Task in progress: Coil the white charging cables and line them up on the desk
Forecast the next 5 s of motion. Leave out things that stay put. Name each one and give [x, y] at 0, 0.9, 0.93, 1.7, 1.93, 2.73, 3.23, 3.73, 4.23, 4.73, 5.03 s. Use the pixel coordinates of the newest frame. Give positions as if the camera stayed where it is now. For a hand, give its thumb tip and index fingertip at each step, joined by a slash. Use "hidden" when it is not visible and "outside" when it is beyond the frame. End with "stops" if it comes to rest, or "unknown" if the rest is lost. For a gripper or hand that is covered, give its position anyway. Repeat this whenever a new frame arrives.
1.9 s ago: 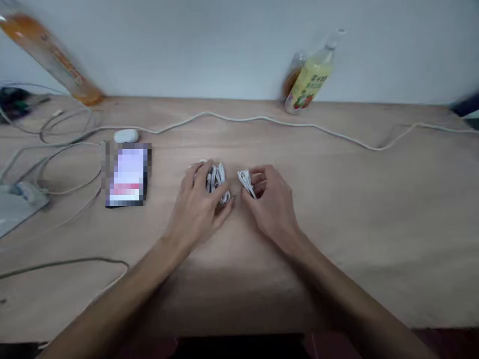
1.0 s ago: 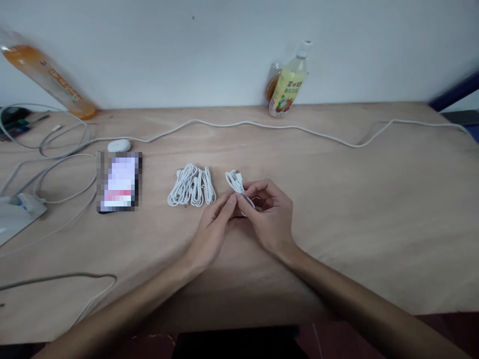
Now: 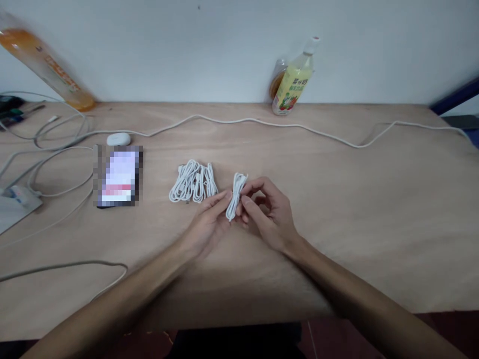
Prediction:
left hand: [242, 191]/[244, 203] [237, 196]/[239, 189] [235, 196]/[237, 189] [235, 201]/[234, 192] [235, 202]/[232, 192] [234, 203]/[234, 192] [234, 200]/[231, 194] [243, 196]/[239, 191] [242, 196]/[236, 194] [239, 196]/[232, 196] [239, 195]/[235, 191]
right hand: [241, 198]/[245, 198] [235, 203]/[241, 203] [235, 203]/[241, 204] [237, 202]/[235, 203] [236, 199]/[235, 201] [240, 193]/[240, 196] [239, 194]/[238, 194] [243, 192]/[242, 196] [243, 196]/[245, 197] [242, 201]/[244, 204] [245, 194]/[248, 200]

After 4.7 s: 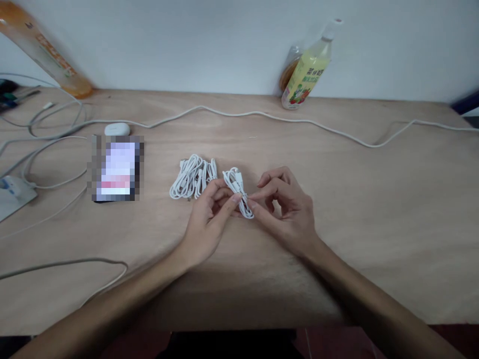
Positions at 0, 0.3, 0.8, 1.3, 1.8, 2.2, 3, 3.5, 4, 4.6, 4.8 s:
left hand: [244, 195]/[236, 194] [244, 194]/[240, 190] [241, 196]/[243, 187] [248, 198]/[247, 190] [248, 200]/[249, 192] [244, 199]/[243, 196] [246, 194]/[242, 193] [247, 193]/[245, 194] [243, 191]/[243, 185] [237, 190]/[253, 184] [236, 192]/[252, 190]
right hand: [247, 200]/[249, 204] [251, 194]/[254, 200] [247, 193]/[246, 199] [249, 195]/[252, 205] [247, 201]/[255, 206] [244, 203]/[251, 201] [256, 193]/[252, 202] [255, 205]/[249, 217] [251, 196]/[250, 194] [251, 199]/[245, 203] [247, 200]/[246, 203]

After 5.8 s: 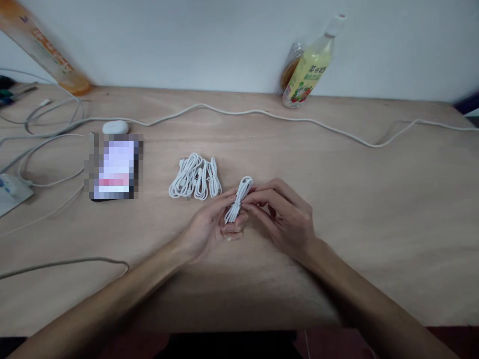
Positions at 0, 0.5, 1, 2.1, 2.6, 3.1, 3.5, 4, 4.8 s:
coiled white charging cable: [239, 198] [237, 200] [232, 203] [213, 192] [189, 196] [204, 206] [217, 213] [219, 207] [217, 199]
thin white twist tie: hidden hidden [249, 204] [251, 183] [249, 194] [244, 191] [241, 194] [246, 200] [249, 200]
left hand: [241, 193]/[244, 208] [224, 180]/[248, 203] [227, 184]/[261, 198] [242, 185]/[226, 209] [240, 192]/[207, 211] [240, 199]/[215, 222] [239, 202]/[233, 214] [243, 203]/[242, 208] [256, 203]/[221, 223]
right hand: [246, 203]/[242, 207] [249, 202]/[245, 207] [248, 201]/[251, 208] [256, 180]/[261, 186] [250, 188]/[256, 202] [256, 190]/[261, 187] [247, 203]/[245, 203] [250, 197]/[248, 205] [255, 194]/[252, 200]

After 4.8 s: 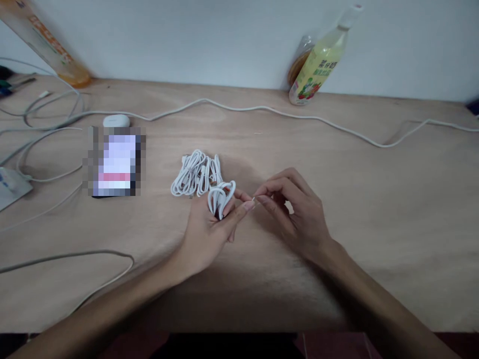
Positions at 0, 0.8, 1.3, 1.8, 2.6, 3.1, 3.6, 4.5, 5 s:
coiled white charging cable: [221, 198] [219, 190] [218, 190] [221, 191] [208, 184] [213, 194] [215, 204] [228, 207] [229, 203]
thin white twist tie: [254, 199] [255, 211] [257, 206] [257, 208] [247, 196] [250, 202] [243, 195] [247, 194] [247, 197]
left hand: [261, 203]/[224, 223] [271, 207]/[222, 210] [272, 209]/[222, 211] [274, 215]/[225, 212] [259, 193]/[214, 204] [267, 209]/[234, 213] [247, 198]/[242, 202] [248, 202]/[244, 220] [255, 202]/[223, 228]
right hand: [259, 194]/[256, 200] [257, 192]/[256, 202] [253, 194]/[257, 205] [254, 196]/[258, 205] [253, 196]/[257, 203] [252, 195]/[256, 201] [250, 197]/[253, 206] [250, 196]/[255, 207] [255, 197]/[262, 207]

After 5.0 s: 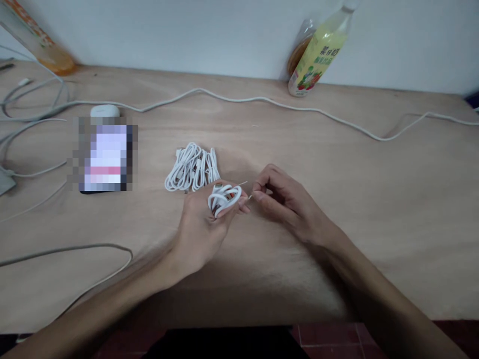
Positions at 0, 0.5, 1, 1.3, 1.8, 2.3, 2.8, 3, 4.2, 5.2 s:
coiled white charging cable: [224, 198] [219, 195] [217, 194] [216, 193] [220, 194] [225, 199] [218, 194] [212, 190] [217, 194] [205, 186]
left hand: [251, 197]/[218, 224] [244, 196]/[219, 221] [244, 196]/[239, 213] [241, 197]/[236, 213] [251, 197]/[226, 224] [239, 199]/[241, 211] [242, 198]/[228, 218] [247, 197]/[213, 215] [253, 196]/[220, 221] [243, 190]/[214, 209]

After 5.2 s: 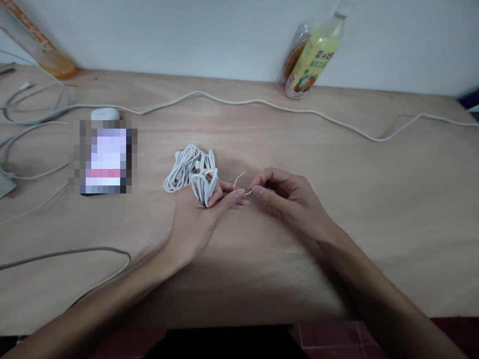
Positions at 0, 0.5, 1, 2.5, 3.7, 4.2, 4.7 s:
coiled white charging cable: [204, 186] [203, 187] [200, 190] [217, 205] hidden hidden [240, 194]
thin white twist tie: [237, 188] [238, 188] [241, 187] [241, 192] [260, 171] [259, 169] [256, 169]
left hand: [241, 190]/[213, 209] [242, 191]/[212, 211] [244, 186]/[212, 213] [243, 195]/[227, 212] unknown
right hand: [249, 186]/[253, 195] [250, 186]/[253, 192] [252, 186]/[253, 193] [249, 185]/[246, 187] [280, 159]/[275, 161] [268, 169]/[262, 169] [261, 172]/[261, 176]

